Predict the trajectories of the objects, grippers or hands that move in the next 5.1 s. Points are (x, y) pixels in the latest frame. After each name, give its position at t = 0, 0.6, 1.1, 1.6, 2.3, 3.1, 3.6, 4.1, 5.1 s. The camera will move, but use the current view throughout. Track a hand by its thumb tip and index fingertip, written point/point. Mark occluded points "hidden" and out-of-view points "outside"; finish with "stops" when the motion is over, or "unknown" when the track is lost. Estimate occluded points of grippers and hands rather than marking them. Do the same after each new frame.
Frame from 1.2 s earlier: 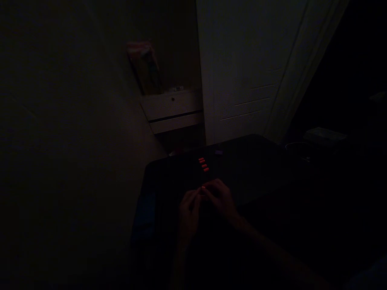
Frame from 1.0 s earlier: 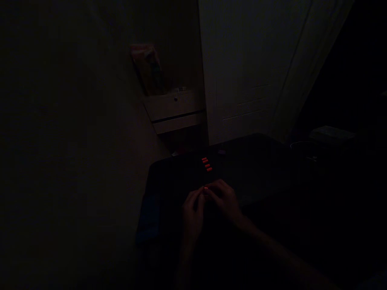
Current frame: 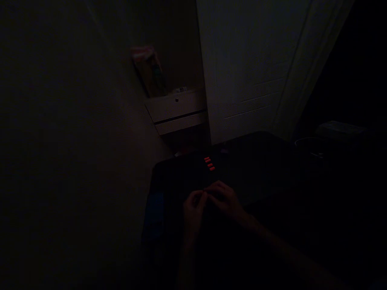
small dark piece with an orange tip: hidden (205, 192) (204, 193) (205, 193) (205, 196) (205, 196) (209, 190) (212, 185) (214, 182)
right hand: (207, 195)/(203, 192) (206, 195)/(204, 193) (206, 197)/(201, 190) (207, 195)/(204, 193) (206, 198)/(205, 196) (207, 198)/(206, 196) (207, 199)/(203, 194) (213, 185)/(210, 184) unknown

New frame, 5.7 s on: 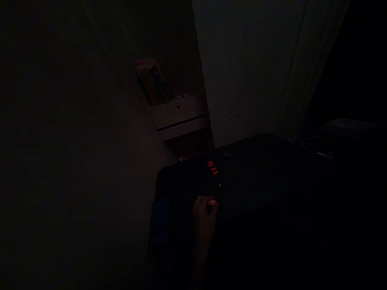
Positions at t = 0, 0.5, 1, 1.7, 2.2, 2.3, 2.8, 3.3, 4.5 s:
left hand: (216, 203)/(216, 201) (212, 197)/(209, 188) (215, 195)/(217, 188) (219, 197)/(217, 190) (219, 197)/(217, 189) (219, 197)/(217, 189) (222, 195)/(221, 187) stops

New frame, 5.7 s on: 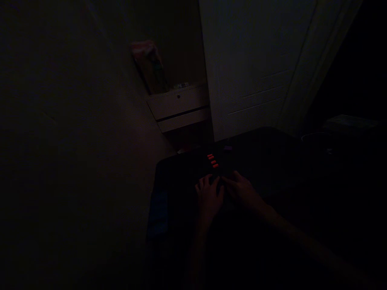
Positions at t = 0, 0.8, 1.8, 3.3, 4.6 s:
left hand: (221, 187)/(220, 178) (221, 187)/(219, 178) (224, 189)/(224, 180) (224, 188)/(224, 181) (211, 192)/(213, 190)
right hand: (228, 185)/(220, 179) (229, 185)/(221, 179) (231, 184)/(225, 179) (229, 181)/(226, 178) (224, 177)/(219, 173)

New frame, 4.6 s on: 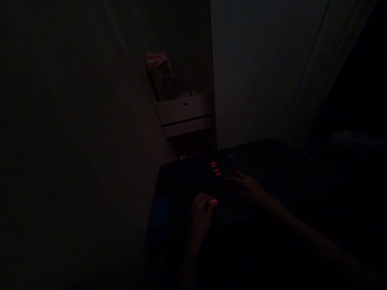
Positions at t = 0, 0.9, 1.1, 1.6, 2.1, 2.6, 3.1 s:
small orange piece: (213, 201) (216, 194) (218, 194) (209, 194) (213, 189) (213, 194) hidden
left hand: (215, 200)/(217, 198) (216, 193)/(218, 202) (216, 194)/(218, 199) (209, 190)/(210, 191) (212, 191)/(214, 189) (213, 192)/(215, 195) (216, 193)/(216, 196)
right hand: (228, 185)/(223, 181) (217, 199)/(215, 199) (217, 195)/(216, 196) (218, 191)/(213, 188) (216, 193)/(210, 191) (215, 197)/(209, 194) (215, 196)/(213, 198)

